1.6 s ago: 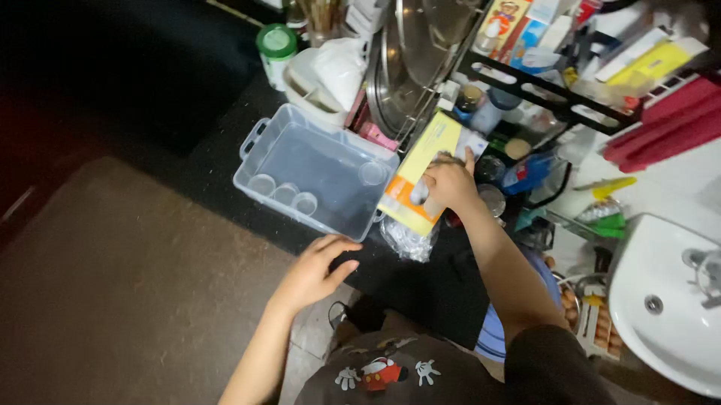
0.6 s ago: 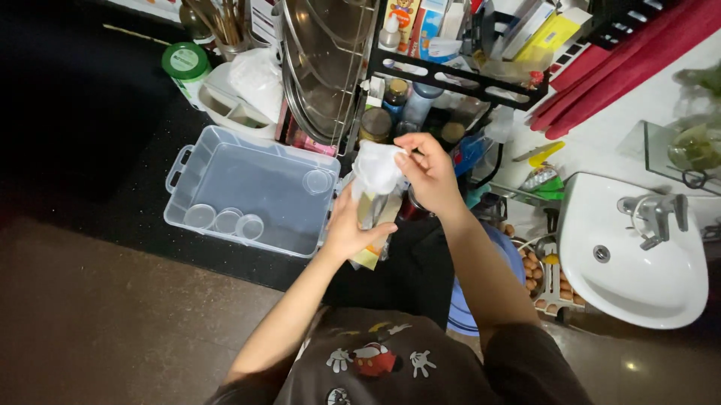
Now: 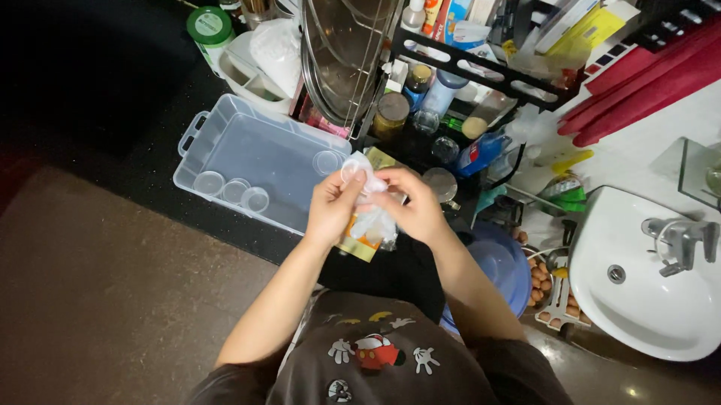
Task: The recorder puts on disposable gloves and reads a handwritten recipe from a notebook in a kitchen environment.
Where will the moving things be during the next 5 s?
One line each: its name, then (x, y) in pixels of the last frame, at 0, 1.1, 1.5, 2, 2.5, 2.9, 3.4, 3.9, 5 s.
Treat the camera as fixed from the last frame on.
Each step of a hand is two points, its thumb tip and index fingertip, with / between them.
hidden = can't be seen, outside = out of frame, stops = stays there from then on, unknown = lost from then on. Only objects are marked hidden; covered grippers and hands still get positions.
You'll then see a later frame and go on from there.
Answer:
translucent disposable glove: (367, 197) (361, 190) (353, 188) (333, 217) (361, 205) (357, 268) (364, 236) (394, 253) (295, 161)
left hand: (359, 176)/(368, 178) (356, 184)/(360, 177) (335, 189)/(337, 185) (322, 207)/(325, 194) (329, 211)/(326, 202) (346, 257)/(352, 257) (343, 242)/(338, 241) (372, 257)/(380, 254) (258, 177)/(302, 148)
right hand: (377, 198)/(377, 180) (372, 171)/(366, 165) (370, 179)/(352, 163) (358, 190)/(353, 167) (390, 178)/(385, 182) (362, 195)/(361, 197) (349, 203)/(351, 204) (319, 206)/(315, 204) (284, 225)/(297, 226)

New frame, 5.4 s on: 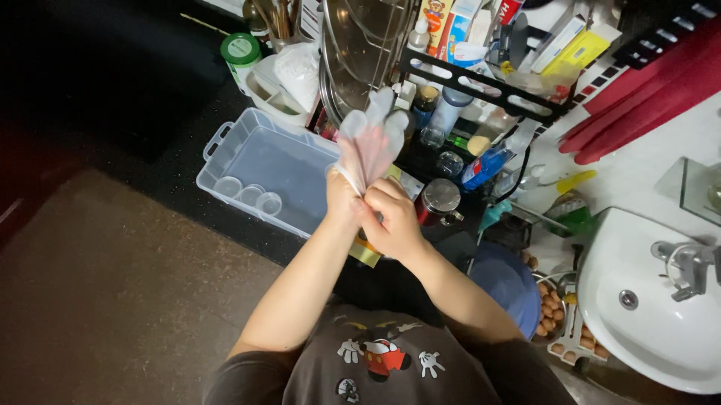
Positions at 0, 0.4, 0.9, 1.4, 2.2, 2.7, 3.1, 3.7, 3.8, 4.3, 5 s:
translucent disposable glove: (370, 142) (375, 134) (387, 115) (374, 101) hidden hidden hidden hidden hidden hidden hidden
translucent disposable glove: hidden hidden hidden hidden hidden (384, 187) (390, 175) (346, 209) (343, 202) (337, 194) (341, 180)
left hand: (343, 137)/(373, 130) (364, 126)/(389, 108) (393, 78)/(414, 80) (338, 56)/(355, 19) (367, 181)/(378, 165) (370, 234)/(378, 213) (356, 212)/(361, 191) (329, 193)/(328, 200) (324, 185)/(324, 191) (293, 182)/(293, 189) (328, 177)/(312, 144)
right hand: (355, 202)/(370, 210) (353, 185)/(371, 202) (364, 160)/(383, 181) (414, 145)/(425, 167) (371, 189)/(374, 186) (389, 182)/(389, 181) (431, 163)/(422, 162) (367, 230)/(366, 214) (366, 241)/(365, 225) (392, 211)/(395, 191) (350, 173)/(338, 165)

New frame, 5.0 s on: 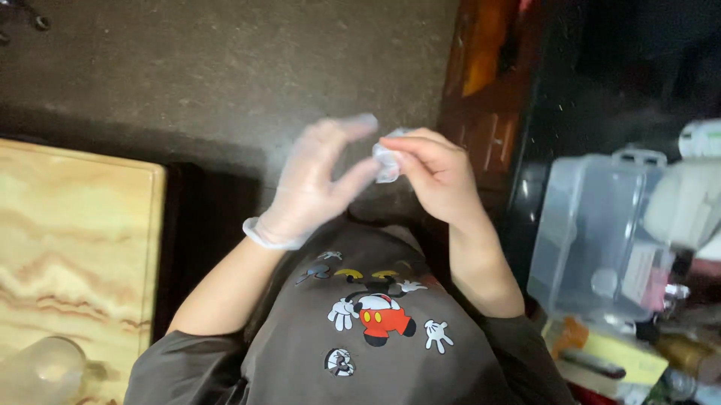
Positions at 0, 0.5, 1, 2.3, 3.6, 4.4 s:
translucent disposable glove: (388, 160) (348, 158) (283, 110) (86, 133) (146, 108) (182, 115)
left hand: (372, 162)/(361, 119) (346, 158)/(346, 151) (278, 132)/(279, 119) (112, 129)/(111, 149) (130, 142)/(145, 156) (137, 134)/(148, 142)
right hand: (400, 153)/(388, 141) (352, 153)/(348, 138) (293, 127)/(291, 122) (62, 122)/(42, 121) (134, 80)/(133, 89) (189, 102)/(201, 119)

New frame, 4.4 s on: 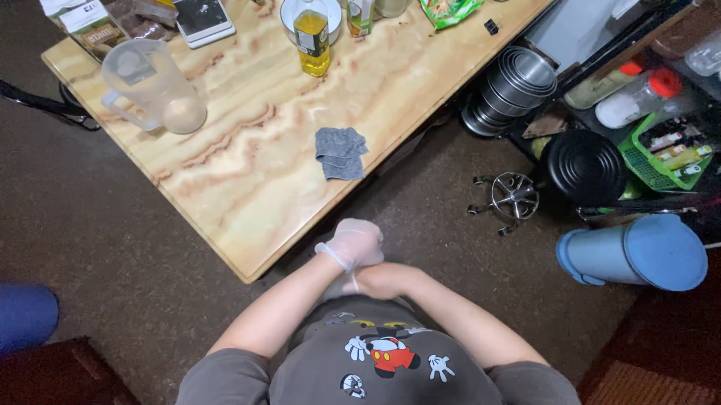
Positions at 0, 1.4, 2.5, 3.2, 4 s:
translucent disposable glove: (350, 281) (355, 199) (380, 184) (407, 176) (400, 159)
left hand: (374, 250)/(369, 248) (381, 236)/(371, 238) (385, 231)/(373, 228) (385, 210)/(370, 215) (393, 215)/(373, 221)
right hand: (348, 297)/(344, 287) (372, 205)/(352, 191) (399, 180)/(372, 155) (412, 167)/(404, 146) (387, 148)/(398, 135)

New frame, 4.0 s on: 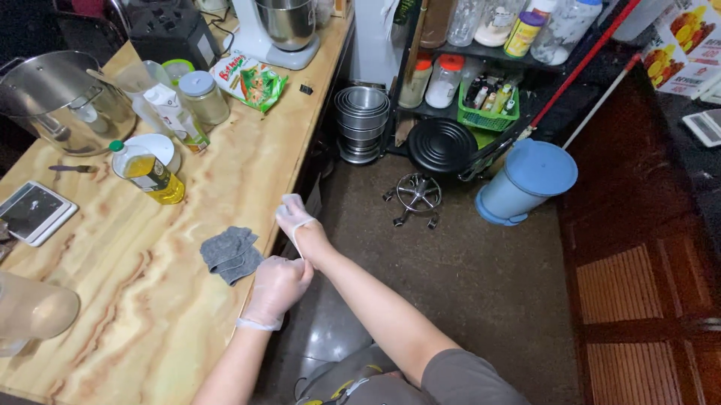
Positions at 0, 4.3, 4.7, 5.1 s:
digital kitchen scale: (34, 213) (34, 213) (63, 221) (106, 213)
left hand: (311, 266)/(298, 280) (222, 365)/(206, 355) outside/(201, 399) (241, 329)/(204, 338)
right hand: (277, 214)/(284, 198) (97, 239)/(109, 228) (106, 229)/(135, 221) (143, 222)/(160, 214)

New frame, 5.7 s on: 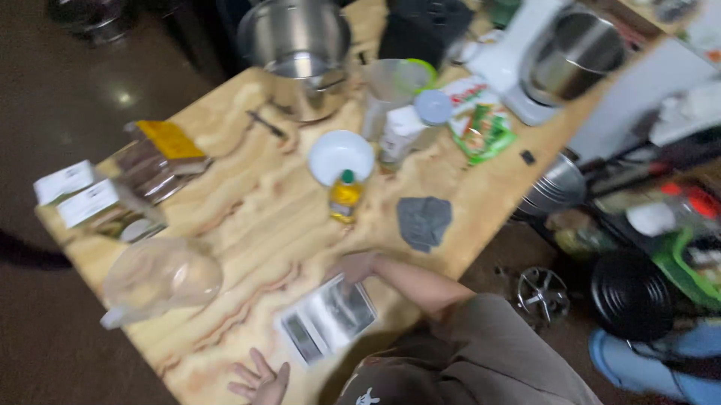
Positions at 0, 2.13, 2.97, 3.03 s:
digital kitchen scale: (327, 320) (369, 294) stops
right hand: (344, 295)/(321, 280) (508, 336)/(496, 331) (606, 308)/(585, 304) (610, 295)/(590, 289)

